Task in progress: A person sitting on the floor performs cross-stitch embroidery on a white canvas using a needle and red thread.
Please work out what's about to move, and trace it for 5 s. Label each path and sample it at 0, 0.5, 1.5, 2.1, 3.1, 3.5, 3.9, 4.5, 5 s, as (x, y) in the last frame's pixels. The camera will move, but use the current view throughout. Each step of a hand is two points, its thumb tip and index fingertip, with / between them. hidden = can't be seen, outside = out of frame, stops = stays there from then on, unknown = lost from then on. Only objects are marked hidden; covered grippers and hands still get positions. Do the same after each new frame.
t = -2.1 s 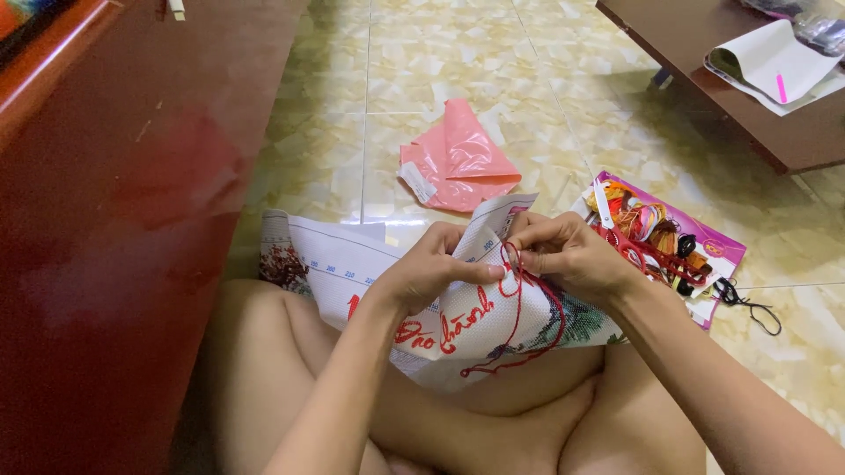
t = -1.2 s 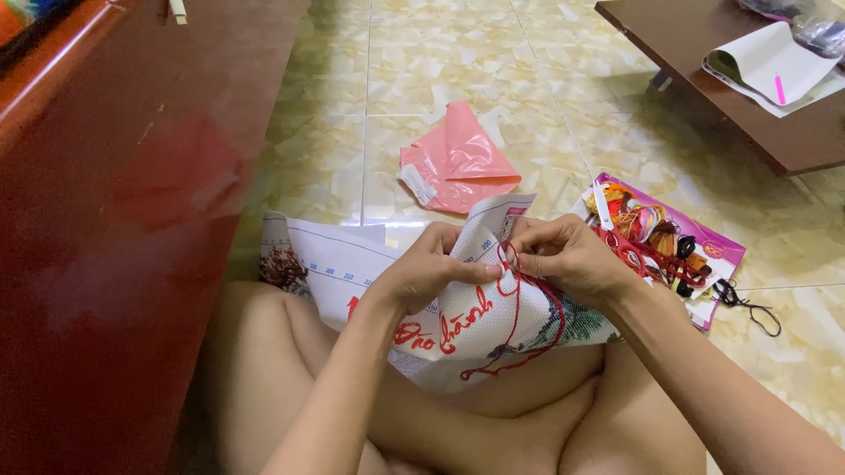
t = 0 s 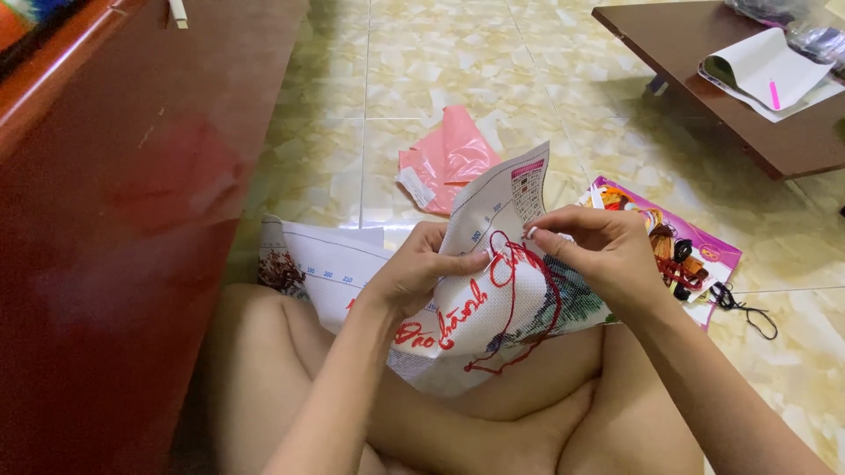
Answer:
white cross-stitch canvas: (459, 303) (461, 301) (421, 251) (449, 266) (460, 254) (453, 265) (459, 293) (458, 287) (458, 297)
needle with red thread: (523, 253) (513, 262) (555, 229) (505, 276) (513, 318) (530, 311) (501, 284) stops
left hand: (482, 260)/(490, 242) (488, 254)/(491, 241) (350, 209)/(345, 212) (427, 210)/(430, 232) (405, 202)/(411, 226) (432, 209)/(435, 232) (478, 227)/(470, 248) (471, 225)/(467, 245) (475, 236)/(473, 256)
right hand: (537, 242)/(532, 226) (506, 260)/(510, 237) (635, 184)/(644, 178) (528, 249)/(535, 242) (532, 338)/(547, 355) (549, 303)/(553, 291) (497, 274)/(503, 273) (501, 265)/(504, 269) (493, 276)/(489, 290)

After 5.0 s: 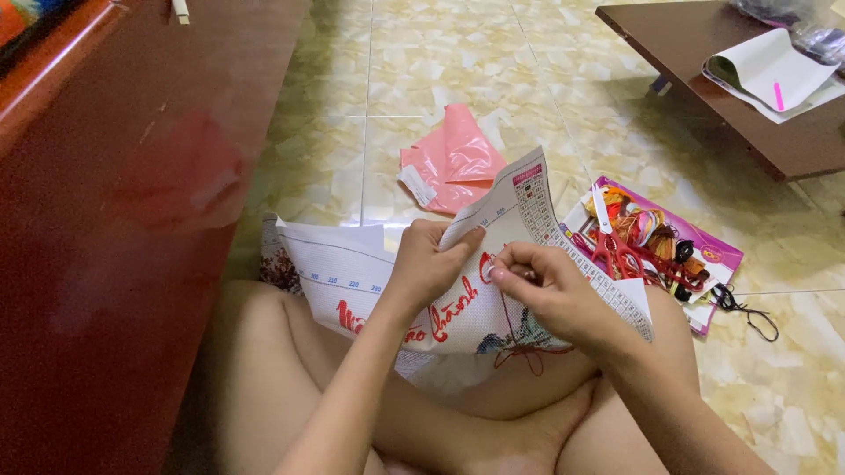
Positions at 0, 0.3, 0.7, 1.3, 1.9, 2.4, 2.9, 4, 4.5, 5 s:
white cross-stitch canvas: (459, 297) (463, 311) (467, 301) (467, 305) (465, 316) (464, 308) (464, 307) (466, 305) (467, 308) (467, 313)
needle with red thread: (502, 284) (522, 271) (524, 268) (521, 279) stops
left hand: (476, 236)/(475, 256) (508, 285)/(481, 277) (479, 258)/(470, 267) (485, 256)/(475, 267) (504, 275)/(487, 267) (492, 255)/(484, 266) (490, 252)/(484, 266) (493, 253)/(486, 264) (494, 253)/(488, 264) (503, 276)/(494, 267)
right hand: (495, 276)/(491, 290) (518, 241)/(511, 254) (523, 224)/(516, 233) (524, 260)/(511, 259) (515, 264)/(515, 267) (512, 259)/(510, 261) (510, 258)/(510, 261) (515, 252)/(511, 261) (514, 256)/(512, 265) (514, 264)/(515, 266)

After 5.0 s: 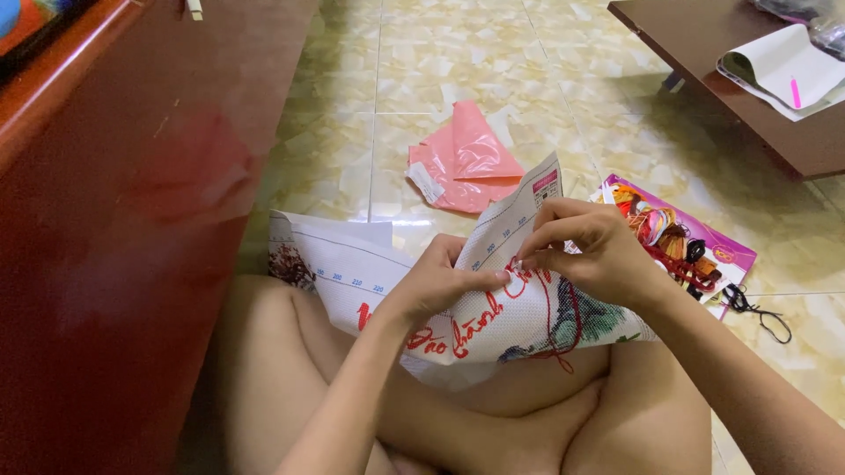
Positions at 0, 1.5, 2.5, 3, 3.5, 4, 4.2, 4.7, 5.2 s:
white cross-stitch canvas: (473, 310) (470, 315) (470, 310) (467, 301) (464, 302) (442, 269) (452, 263) (455, 283) (463, 272)
needle with red thread: (531, 274) (527, 281) (528, 279) (507, 265) (476, 273) (580, 268) (563, 269) (484, 270) (562, 321)
left hand: (511, 273)/(501, 264) (508, 281)/(508, 272) (504, 279)/(502, 272) (488, 261)/(484, 259) (482, 268)/(479, 264) (391, 243)/(391, 238) (409, 244)/(408, 239) (463, 248)/(455, 247) (446, 248)/(438, 247)
right hand: (522, 261)/(523, 263) (517, 275)/(516, 269) (516, 274)/(513, 261) (502, 278)/(498, 244) (466, 253)/(466, 272) (741, 250)/(743, 277) (692, 229)/(705, 237) (489, 292)/(493, 285) (570, 300)/(581, 317)

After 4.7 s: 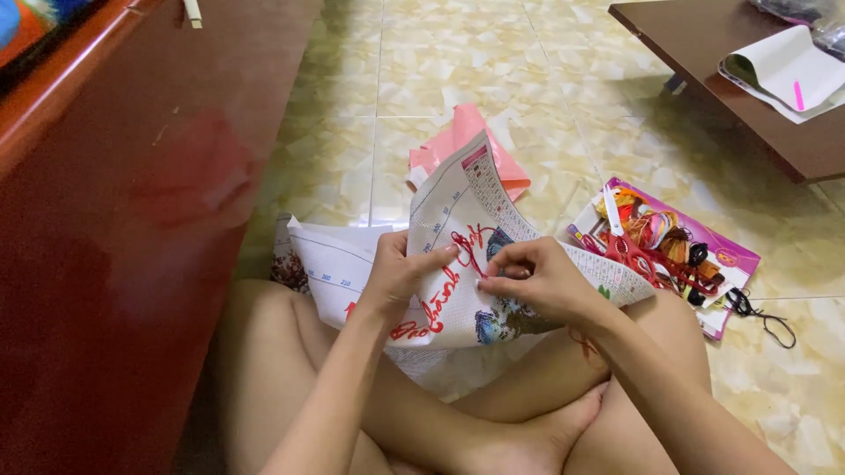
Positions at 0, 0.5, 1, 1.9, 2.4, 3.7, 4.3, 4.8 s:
white cross-stitch canvas: (452, 284) (460, 272) (457, 274) (461, 298) (462, 298) (464, 309) (466, 314) (461, 321)
needle with red thread: (481, 270) (556, 319) (595, 328) (504, 266) (505, 267) (503, 269) (505, 275) (503, 282)
left hand: (458, 249)/(451, 248) (442, 249)/(435, 248) (428, 257)/(427, 247) (468, 254)/(468, 253) (468, 255)/(470, 252) (489, 277)/(481, 257) (490, 272)/(484, 270) (485, 271)/(481, 273)
right hand: (486, 292)/(489, 285) (564, 299)/(575, 315) (679, 289)/(675, 285) (495, 237)/(492, 244) (501, 235)/(498, 244) (498, 242)/(494, 252) (495, 261)/(491, 263) (490, 279)/(491, 281)

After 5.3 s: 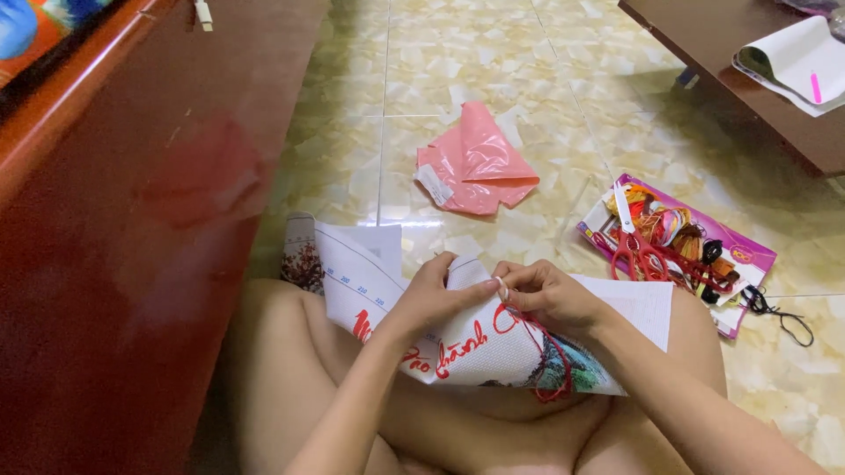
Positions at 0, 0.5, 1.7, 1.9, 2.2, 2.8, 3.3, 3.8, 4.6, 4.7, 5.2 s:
white cross-stitch canvas: (469, 336) (467, 346) (474, 331) (474, 330) (473, 320) (470, 318) (469, 319) (470, 324) (475, 344) stops
needle with red thread: (510, 303) (506, 313) (502, 288) (501, 288) (504, 275) (500, 278) (499, 279) (497, 282) (505, 314) stops
left hand: (495, 281)/(469, 268) (496, 322)/(477, 299) (496, 294)/(484, 280) (491, 304)/(466, 272) (489, 277)/(474, 272) (482, 257)/(473, 270) (481, 258)/(475, 271) (481, 267)/(474, 277) (483, 319)/(483, 307) (485, 326)/(481, 311) (484, 318)/(486, 303)
right hand: (496, 298)/(493, 303) (494, 303)/(491, 305) (495, 271)/(493, 270) (493, 277)/(487, 276) (502, 255)/(498, 253) (502, 265)/(498, 269) (500, 263)/(495, 267) (495, 265)/(485, 273) (496, 309)/(490, 302) (498, 308)/(492, 302) (494, 302)/(492, 302)

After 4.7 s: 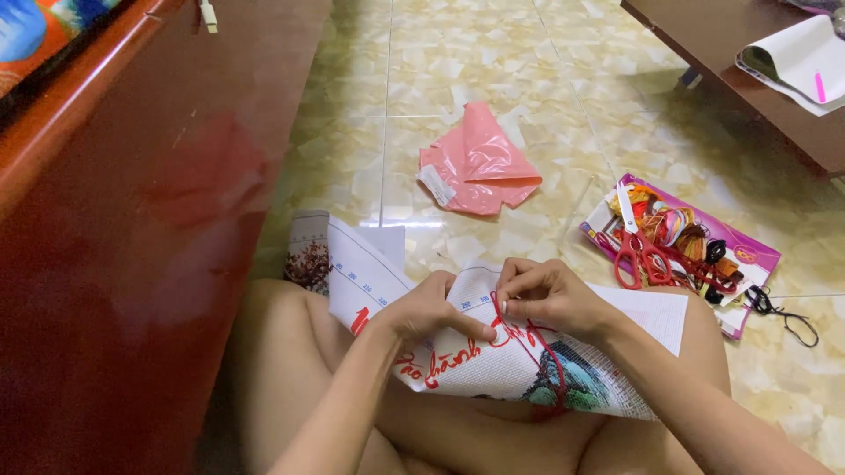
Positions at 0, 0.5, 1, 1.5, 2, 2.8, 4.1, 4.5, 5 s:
white cross-stitch canvas: (478, 354) (477, 351) (476, 350) (475, 344) (469, 339) (467, 290) (469, 324) (470, 317) (472, 312)
needle with red thread: (508, 319) (511, 316) (510, 315) (501, 299) (488, 288) (596, 283) (501, 299) (531, 306) (541, 311)
left hand: (488, 332)/(484, 316) (487, 323)/(489, 308) (486, 320)/(489, 305) (480, 309)/(480, 294) (485, 293)/(480, 279) (418, 248)/(417, 253) (475, 274)/(472, 282) (458, 275)/(454, 278) (441, 275)/(445, 280)
right hand: (501, 313)/(495, 307) (497, 307)/(495, 308) (498, 306)/(501, 309) (498, 302)/(494, 289) (484, 302)/(485, 302) (743, 254)/(738, 264) (493, 301)/(492, 281) (558, 287)/(553, 301) (596, 261)/(589, 249)

